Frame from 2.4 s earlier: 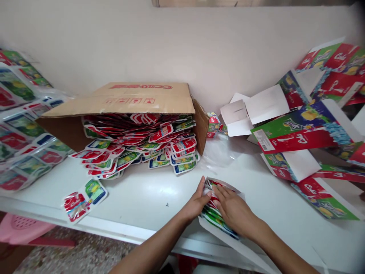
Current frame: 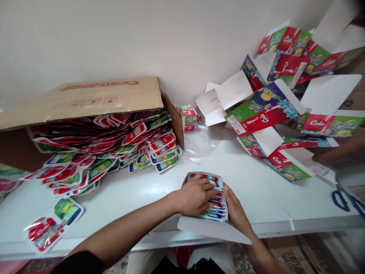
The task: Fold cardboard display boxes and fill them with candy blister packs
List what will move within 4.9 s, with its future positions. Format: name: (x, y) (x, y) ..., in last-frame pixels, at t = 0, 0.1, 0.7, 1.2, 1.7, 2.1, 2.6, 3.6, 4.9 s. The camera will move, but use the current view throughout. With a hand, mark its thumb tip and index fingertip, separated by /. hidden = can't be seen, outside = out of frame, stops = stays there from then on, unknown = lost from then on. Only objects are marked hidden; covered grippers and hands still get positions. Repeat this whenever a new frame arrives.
Cola/Sprite display box of candy packs: (206, 199) (207, 199) (204, 199) (204, 200) (204, 201) (204, 199) (203, 202) (197, 203) (196, 205)
left hand: (216, 210)/(225, 194) (216, 213)/(225, 196) (215, 207)/(224, 188) (216, 209)/(223, 188) (184, 177)/(187, 167) (192, 186)/(188, 170) (183, 190)/(185, 177) (176, 188)/(184, 180) (175, 188)/(184, 182)
right hand: (226, 187)/(219, 179) (228, 188)/(220, 180) (222, 193)/(221, 184) (219, 202)/(221, 183) (217, 202)/(206, 187) (217, 203)/(205, 188) (217, 204)/(208, 188) (190, 200)/(179, 196) (193, 203)/(183, 192)

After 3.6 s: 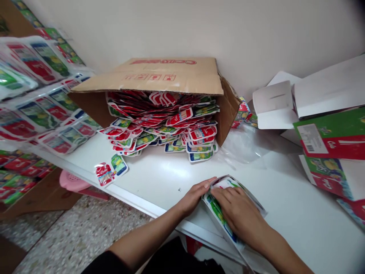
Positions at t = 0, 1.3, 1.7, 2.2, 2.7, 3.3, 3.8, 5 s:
Cola/Sprite display box of candy packs: (231, 212) (229, 213) (232, 216) (231, 216) (234, 216) (238, 217) (239, 218) (238, 214)
left hand: (210, 184)/(219, 179) (208, 184)/(217, 181) (221, 200)/(222, 181) (222, 191)/(224, 184) (226, 189)/(227, 177) (226, 196)/(226, 179) (223, 206)/(229, 202) (225, 197)/(228, 178)
right hand: (223, 203)/(210, 193) (225, 209)/(216, 191) (230, 207)/(221, 191) (229, 201)/(218, 190) (234, 202)/(223, 190) (259, 212)/(267, 208) (264, 245)/(261, 225) (256, 235)/(276, 219)

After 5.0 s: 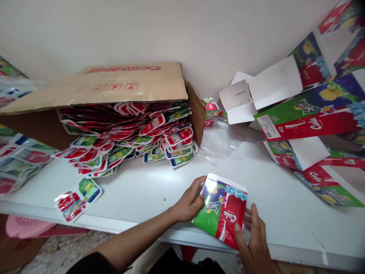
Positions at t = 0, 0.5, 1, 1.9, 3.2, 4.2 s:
Cola/Sprite display box of candy packs: (221, 211) (219, 212) (212, 230) (211, 234) (217, 236) (213, 234)
left hand: (207, 198)/(208, 179) (213, 189)/(213, 186) (207, 211)/(206, 202) (207, 219)/(206, 203) (209, 210)/(211, 203) (206, 210)/(209, 204)
right hand: (238, 225)/(252, 205) (227, 207)/(226, 187) (214, 214)/(210, 202) (216, 215)/(209, 210) (227, 212)/(227, 213) (216, 214)/(215, 211)

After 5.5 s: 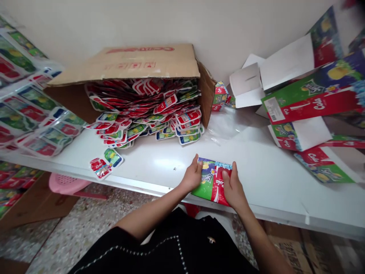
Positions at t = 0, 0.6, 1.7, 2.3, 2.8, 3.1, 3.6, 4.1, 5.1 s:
clear plastic bag: (225, 127) (225, 127) (225, 127) (224, 127) (227, 124) (226, 127) (215, 124) (200, 138) (207, 156)
left hand: (204, 160)/(198, 155) (202, 170)/(198, 160) (225, 199)/(225, 168) (230, 205)/(229, 171) (225, 138)/(220, 118) (216, 131)/(211, 134) (201, 131)/(201, 131) (196, 144)/(198, 142) (216, 159)/(224, 149)
right hand: (226, 172)/(236, 163) (227, 173)/(235, 164) (227, 147)/(223, 149) (231, 130)/(231, 133) (244, 122)/(241, 137) (248, 114)/(247, 118) (211, 144)/(213, 144) (209, 146)/(207, 149) (214, 152)/(215, 145)

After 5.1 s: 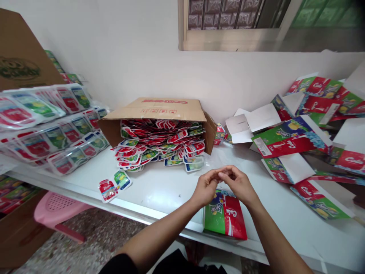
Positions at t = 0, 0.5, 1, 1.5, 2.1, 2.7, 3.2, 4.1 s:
Cola/Sprite display box of candy packs: (224, 215) (224, 215) (224, 215) (224, 215) (224, 215) (225, 216) (227, 220) (225, 248)
clear plastic bag: (214, 179) (227, 166) (225, 149) (225, 156) (218, 167) (222, 162) stops
left hand: (222, 179)/(228, 171) (218, 161)/(215, 163) (228, 157)/(233, 154) (226, 172)/(212, 159) (210, 166)/(209, 170) (214, 193)/(210, 187) (209, 194)/(207, 189) (216, 221)/(202, 198)
right hand: (220, 173)/(220, 169) (245, 163)/(242, 166) (241, 170)/(256, 157) (240, 166)/(238, 162) (221, 186)/(224, 173) (222, 196)/(222, 185) (217, 191)/(216, 191) (223, 214)/(219, 206)

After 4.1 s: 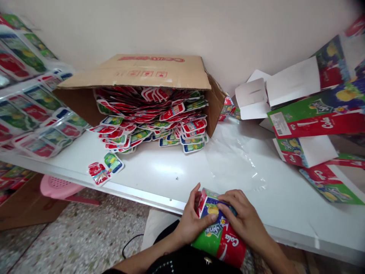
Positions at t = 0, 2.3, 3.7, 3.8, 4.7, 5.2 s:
Cola/Sprite display box of candy packs: (221, 231) (241, 266) (235, 216) (237, 212) (238, 212) (235, 206)
clear plastic bag: (235, 161) (235, 161) (261, 180) (260, 196) (260, 185) (246, 202)
left hand: (215, 216)/(200, 185) (266, 261)/(258, 225) (237, 187)/(234, 187) (237, 194)/(233, 192) (212, 176)/(218, 171) (210, 191)/(211, 194)
right hand: (223, 207)/(218, 196) outside/(252, 236) (252, 212)/(239, 197) (252, 209)/(239, 192) (258, 212)/(248, 190) (252, 205)/(240, 193)

